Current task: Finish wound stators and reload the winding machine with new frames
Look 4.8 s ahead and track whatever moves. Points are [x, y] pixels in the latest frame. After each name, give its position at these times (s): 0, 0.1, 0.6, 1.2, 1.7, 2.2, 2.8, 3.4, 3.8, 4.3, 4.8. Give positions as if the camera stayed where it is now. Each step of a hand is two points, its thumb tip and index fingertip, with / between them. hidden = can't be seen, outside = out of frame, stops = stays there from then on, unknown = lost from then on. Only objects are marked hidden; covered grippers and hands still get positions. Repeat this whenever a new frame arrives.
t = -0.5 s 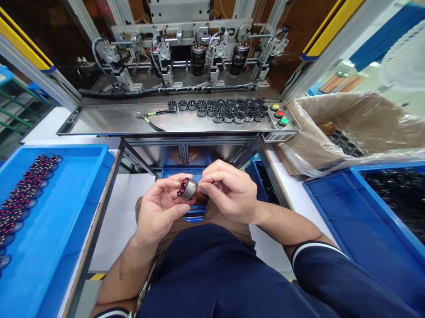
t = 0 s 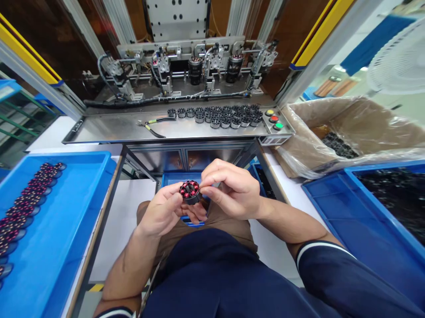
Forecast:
stator wound with red wire: [191, 192] [191, 192] [186, 193] [192, 189] [195, 191] [200, 186] [187, 176] [193, 188] [195, 187] [191, 185] [189, 186]
left hand: [181, 192]/[197, 196] [183, 196]/[195, 193] [182, 201]/[190, 188] [186, 179]/[202, 191] [182, 172]/[204, 195] [197, 198]/[188, 171] [192, 189]/[182, 171] [194, 205]/[184, 173] [196, 197]/[192, 175] [195, 196]/[188, 173] [189, 192]/[196, 176]
right hand: [199, 191]/[200, 192] [197, 196]/[199, 194] [200, 193]/[202, 199] [200, 179]/[204, 188] [200, 175]/[203, 185] [207, 166]/[211, 179] [194, 189]/[197, 200] [204, 187]/[186, 188] [196, 198]/[196, 177] [202, 188]/[205, 193] [201, 191]/[207, 183]

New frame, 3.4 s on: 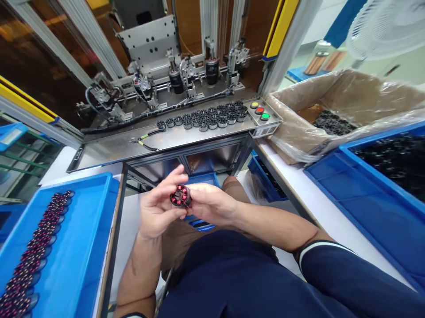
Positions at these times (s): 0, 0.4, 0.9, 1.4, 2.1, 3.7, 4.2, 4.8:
stator wound with red wire: [181, 197] [184, 195] [180, 194] [180, 194] [172, 200] hidden [99, 223] [114, 223]
green and black cutting pliers: [146, 140] [146, 140] [146, 140] [146, 140] [146, 140] [146, 140] [143, 143] [157, 134]
left hand: [185, 213]/[169, 185] [187, 204]/[181, 184] [186, 204]/[176, 183] [182, 201]/[183, 184] [174, 206]/[172, 191] unknown
right hand: [188, 194]/[176, 198] [186, 205]/[181, 186] [186, 196]/[192, 199] [188, 199]/[194, 190] [183, 206]/[187, 192] unknown

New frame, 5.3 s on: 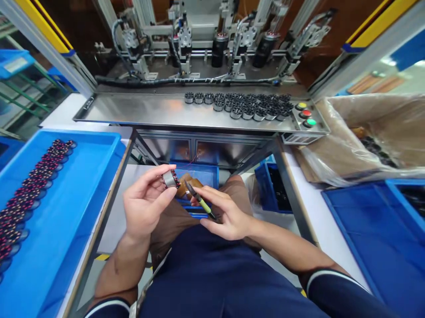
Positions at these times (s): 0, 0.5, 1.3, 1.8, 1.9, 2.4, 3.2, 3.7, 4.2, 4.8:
stator wound with red wire: [171, 179] [171, 181] [172, 183] [176, 185] [176, 186] [177, 185] [176, 187] [175, 188] [177, 189] [172, 186]
green and black cutting pliers: [203, 202] [200, 204] [199, 207] [200, 203] [200, 203] [204, 189] [214, 213] [210, 212] [210, 211] [218, 195]
left hand: [176, 187]/[168, 167] [177, 188]/[171, 168] [173, 188]/[171, 176] [175, 189]/[174, 181] [177, 191]/[175, 181] [181, 193]/[172, 174] [177, 195]/[164, 179] [173, 196]/[160, 180] [174, 197]/[160, 180] [173, 194]/[151, 176]
right hand: [200, 218]/[192, 187] [202, 212]/[189, 191] [202, 214]/[189, 191] [202, 212]/[192, 186] [202, 212]/[191, 185] [206, 200]/[196, 177] [224, 238]/[197, 202] [219, 238]/[194, 202] [217, 236]/[192, 203] [218, 218]/[206, 185]

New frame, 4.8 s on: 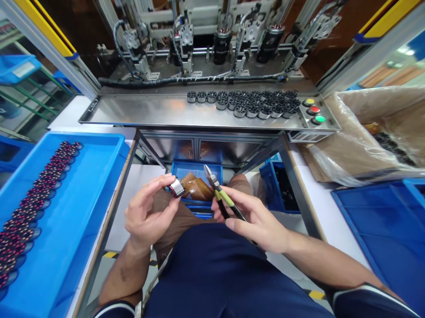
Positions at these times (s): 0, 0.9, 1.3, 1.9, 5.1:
stator wound with red wire: [176, 188] [146, 185] [145, 194] [44, 229] hidden
green and black cutting pliers: [222, 196] [225, 203] [211, 199] [132, 110] hidden
left hand: [178, 196]/[156, 179] [137, 192]/[145, 165] [135, 206]/[142, 172] [51, 224]/[47, 221] unknown
right hand: [223, 220]/[211, 187] [226, 220]/[215, 206] [214, 217]/[202, 200] [129, 114]/[135, 110] outside

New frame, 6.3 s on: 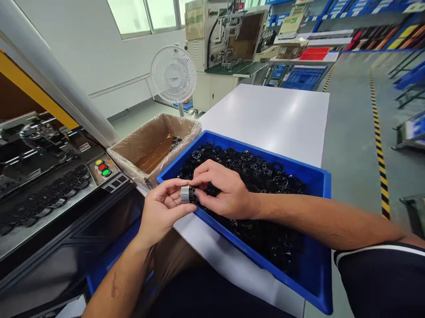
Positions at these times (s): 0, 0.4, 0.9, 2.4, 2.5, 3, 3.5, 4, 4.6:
silver metal stator core: [185, 194] [178, 197] [180, 197] [183, 208] [183, 210] [163, 205] [171, 200] [176, 205] [176, 208]
black plastic stator frame: [193, 194] [184, 197] [186, 198] [186, 210] [186, 213] [162, 208] [167, 201] [172, 206] [171, 209]
black plastic stator frame: hidden hidden hidden hidden hidden hidden [181, 191] [182, 203] [182, 206]
left hand: [197, 206]/[186, 183] [189, 207]/[179, 186] [191, 208]/[182, 187] [183, 216]/[185, 194] [184, 218]/[185, 198] [175, 207]/[168, 190] [182, 207]/[174, 185] [191, 212]/[180, 190] [191, 216]/[181, 193]
right hand: [197, 187]/[191, 187] [188, 201]/[180, 190] [187, 205]/[182, 191] [183, 216]/[179, 186] [183, 212]/[179, 190] [204, 171]/[195, 166] [187, 195]/[182, 190] [186, 206]/[179, 197] [185, 213]/[180, 201]

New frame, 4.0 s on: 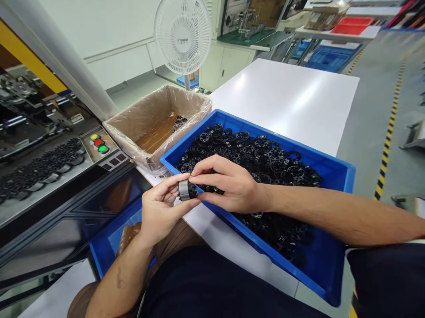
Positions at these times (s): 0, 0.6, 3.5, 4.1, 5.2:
silver metal stator core: hidden hidden hidden [175, 175] [191, 186]
black plastic stator frame: hidden hidden hidden [193, 173] [202, 187]
left hand: [202, 199]/[189, 174] [202, 203]/[191, 177] [178, 136]/[176, 133] [187, 188]/[179, 165] [207, 201]/[196, 169]
right hand: [197, 192]/[191, 183] [196, 200]/[191, 187] [228, 167]/[216, 172] [199, 171]/[191, 168] [208, 188]/[200, 180]

